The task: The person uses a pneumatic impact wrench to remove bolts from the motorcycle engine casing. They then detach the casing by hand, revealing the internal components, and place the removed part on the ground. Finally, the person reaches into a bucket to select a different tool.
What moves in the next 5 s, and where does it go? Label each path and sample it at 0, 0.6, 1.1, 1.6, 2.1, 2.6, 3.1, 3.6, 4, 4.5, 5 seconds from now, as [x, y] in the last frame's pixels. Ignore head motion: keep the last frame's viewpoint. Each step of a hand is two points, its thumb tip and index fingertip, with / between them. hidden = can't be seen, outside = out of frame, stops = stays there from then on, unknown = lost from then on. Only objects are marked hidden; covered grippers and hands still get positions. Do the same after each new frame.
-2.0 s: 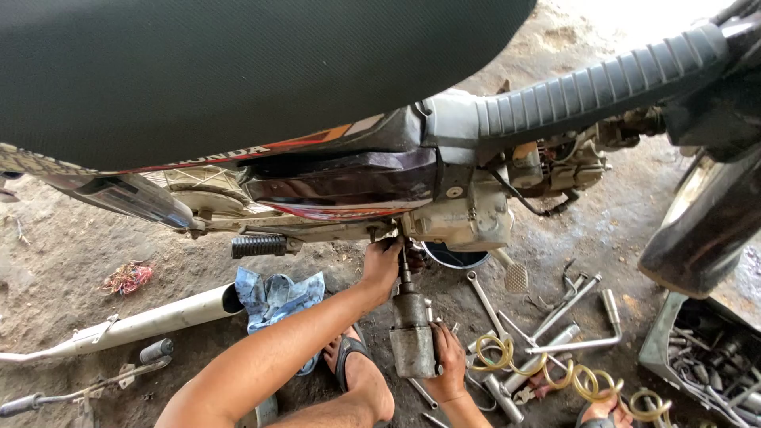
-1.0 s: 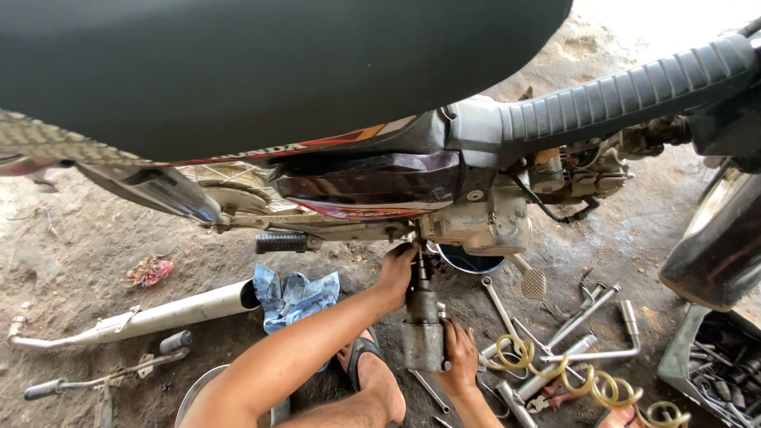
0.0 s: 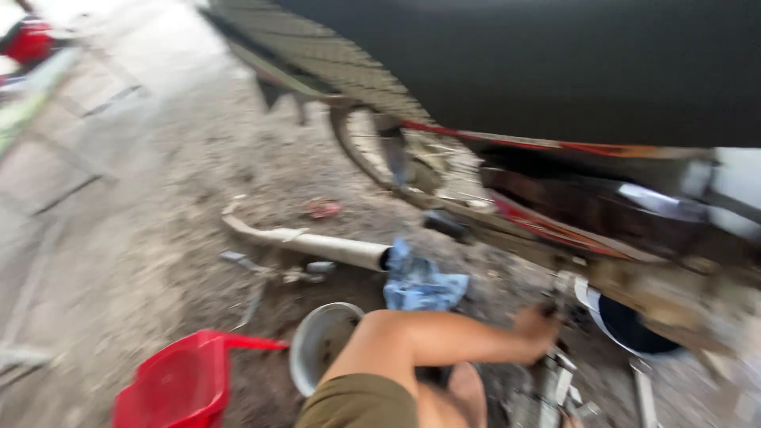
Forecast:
pneumatic impact wrench: [549, 390] [535, 388] [533, 384] [527, 378] [529, 387] [527, 402] [543, 404] [547, 401] [549, 406] [558, 407] [559, 408]
left hand: [561, 316]/[551, 311] [562, 299]/[560, 293] [558, 298]/[558, 293] [559, 313]/[555, 312] [557, 298]/[556, 289] [558, 297]/[561, 292] [571, 307]/[559, 294] [573, 314]/[569, 308] [571, 318]/[566, 310] [578, 318]/[570, 305] [587, 325]/[589, 326]
right hand: outside/[551, 402] [530, 410]/[569, 388] [535, 400]/[564, 380] [542, 411]/[559, 372] [545, 415]/[562, 381] [540, 421]/[559, 395] outside/[579, 402] outside/[583, 393] outside/[585, 402] outside/[592, 401] outside/[592, 402]

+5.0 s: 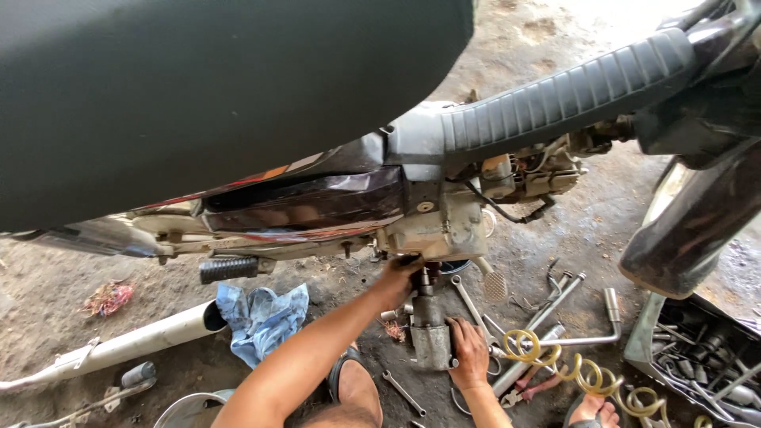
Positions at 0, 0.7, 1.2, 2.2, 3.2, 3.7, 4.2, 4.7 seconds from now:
pneumatic impact wrench: [429, 336] [432, 336] [432, 336] [436, 338] [428, 341] [424, 365] [407, 391] [433, 377]
yellow coiled air hose: [583, 372] [590, 366] [588, 368] [587, 367] [591, 371] [589, 375] [584, 368] [600, 363]
left hand: [424, 260]/[427, 259] [435, 272]/[427, 271] [434, 284]/[426, 287] [436, 290]/[441, 299] [422, 247]/[411, 244] [410, 262]/[409, 257] [362, 290]/[367, 292] [367, 283]/[376, 288]
right hand: [450, 344]/[450, 317] [454, 339]/[449, 316] [453, 344]/[451, 313] [450, 346]/[451, 315] [444, 348]/[448, 322] [449, 383]/[443, 342] [441, 392]/[423, 369] [472, 383]/[453, 354]

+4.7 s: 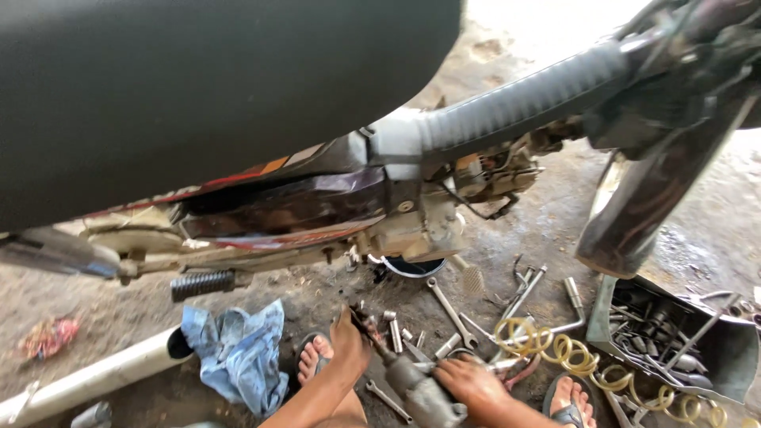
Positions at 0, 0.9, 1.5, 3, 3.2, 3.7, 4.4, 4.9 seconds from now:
pneumatic impact wrench: [422, 395] [484, 334] [475, 328] [508, 353] [512, 367] [499, 361] [501, 333] [482, 345]
yellow coiled air hose: [575, 358] [608, 358] [616, 364] [621, 363] [631, 369] [627, 371] [610, 348] [604, 357]
left hand: [346, 305]/[356, 310] [460, 224]/[461, 232] [472, 250]/[466, 258] [462, 245]/[478, 263] [475, 258]/[491, 278] [465, 274]/[475, 285] [465, 257]/[471, 262] [470, 278]/[467, 283]
right hand: [460, 395]/[439, 368] [487, 360]/[496, 313] [477, 360]/[491, 306] [508, 366]/[513, 324] [516, 376]/[517, 338] [514, 362]/[509, 337] [520, 325]/[509, 308] [500, 339]/[492, 318]

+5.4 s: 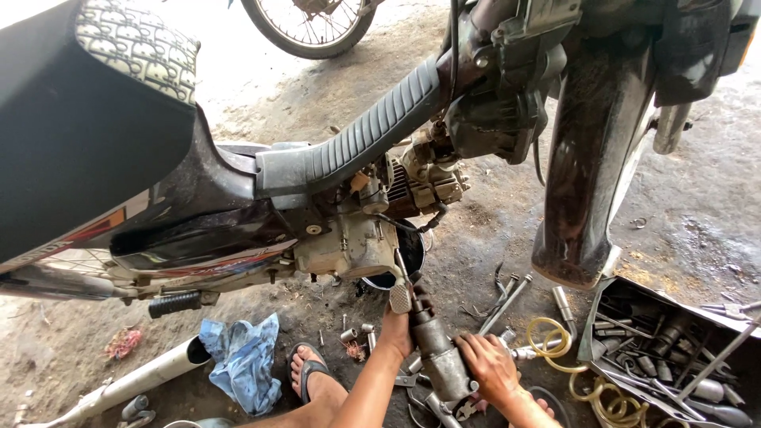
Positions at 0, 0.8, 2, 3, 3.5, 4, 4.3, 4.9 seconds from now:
pneumatic impact wrench: [441, 363] [459, 384] [404, 344] [408, 341] [411, 340] stops
yellow coiled air hose: [579, 377] [617, 393] [601, 380] [606, 389] [604, 395] [589, 404] stops
left hand: [412, 283]/[422, 284] [415, 289]/[422, 288] [383, 259]/[388, 262] [390, 265]/[393, 267] [387, 266]/[394, 272] [389, 265]/[395, 273] [389, 269]/[392, 273] [390, 280]/[398, 283]
right hand: [471, 359]/[461, 334] [484, 387]/[475, 358] [438, 348]/[424, 320] [433, 346]/[427, 321] [445, 341]/[439, 322] [439, 338]/[437, 328] stops

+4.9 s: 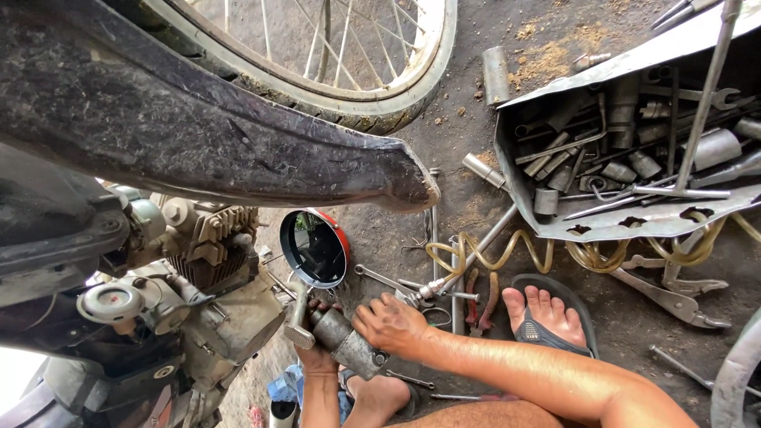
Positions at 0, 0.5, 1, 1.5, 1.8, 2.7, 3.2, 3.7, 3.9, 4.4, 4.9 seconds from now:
pneumatic impact wrench: [352, 347] [355, 351] [355, 359] [359, 370] [357, 389] outside outside outside outside [397, 426] outside
yellow coiled air hose: [578, 254] [583, 255] [589, 266] [585, 274] [564, 290] outside hidden outside outside outside outside
left hand: [297, 309]/[310, 300] [291, 300]/[301, 291] [285, 292]/[302, 287] [293, 300]/[308, 293] [294, 312]/[304, 303] [317, 347]/[326, 341] [302, 285]/[302, 283] [299, 278]/[295, 270] [290, 285]/[290, 276] [296, 283]/[293, 275] [293, 297]/[288, 286]
right hand: [372, 329]/[367, 318] [377, 332]/[364, 316] [386, 342]/[365, 323] [396, 350]/[375, 331] [398, 363]/[375, 343] [421, 363]/[403, 356] [406, 355]/[372, 344] [450, 338]/[418, 325] [477, 323]/[446, 311] [510, 316]/[482, 308] [507, 321]/[479, 309]

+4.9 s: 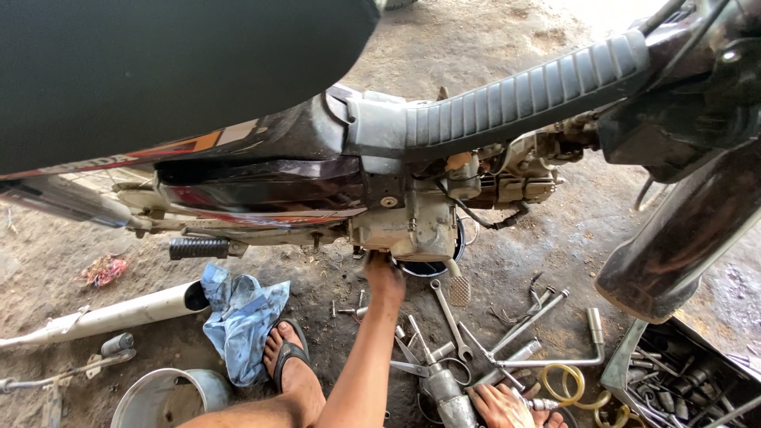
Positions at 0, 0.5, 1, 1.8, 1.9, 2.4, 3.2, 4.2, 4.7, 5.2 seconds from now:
pneumatic impact wrench: [451, 401] outside stops
yellow coiled air hose: [580, 395] outside stops
left hand: [384, 249]/[385, 239] [369, 249]/[373, 233] [362, 263]/[365, 257] [355, 241]/[351, 235] [356, 241]/[352, 234] [357, 242]/[352, 238] [331, 296]/[323, 295] [426, 264]/[415, 273] [381, 287]/[386, 281] [331, 307]/[316, 311]
right hand: [482, 412]/[470, 387] [529, 395]/[515, 373] [480, 235]/[478, 241] [461, 257]/[463, 262] [463, 257]/[467, 264] [474, 263]/[475, 272] [346, 326]/[362, 324] [444, 257]/[452, 263] [388, 300]/[397, 293] [364, 295]/[373, 290]

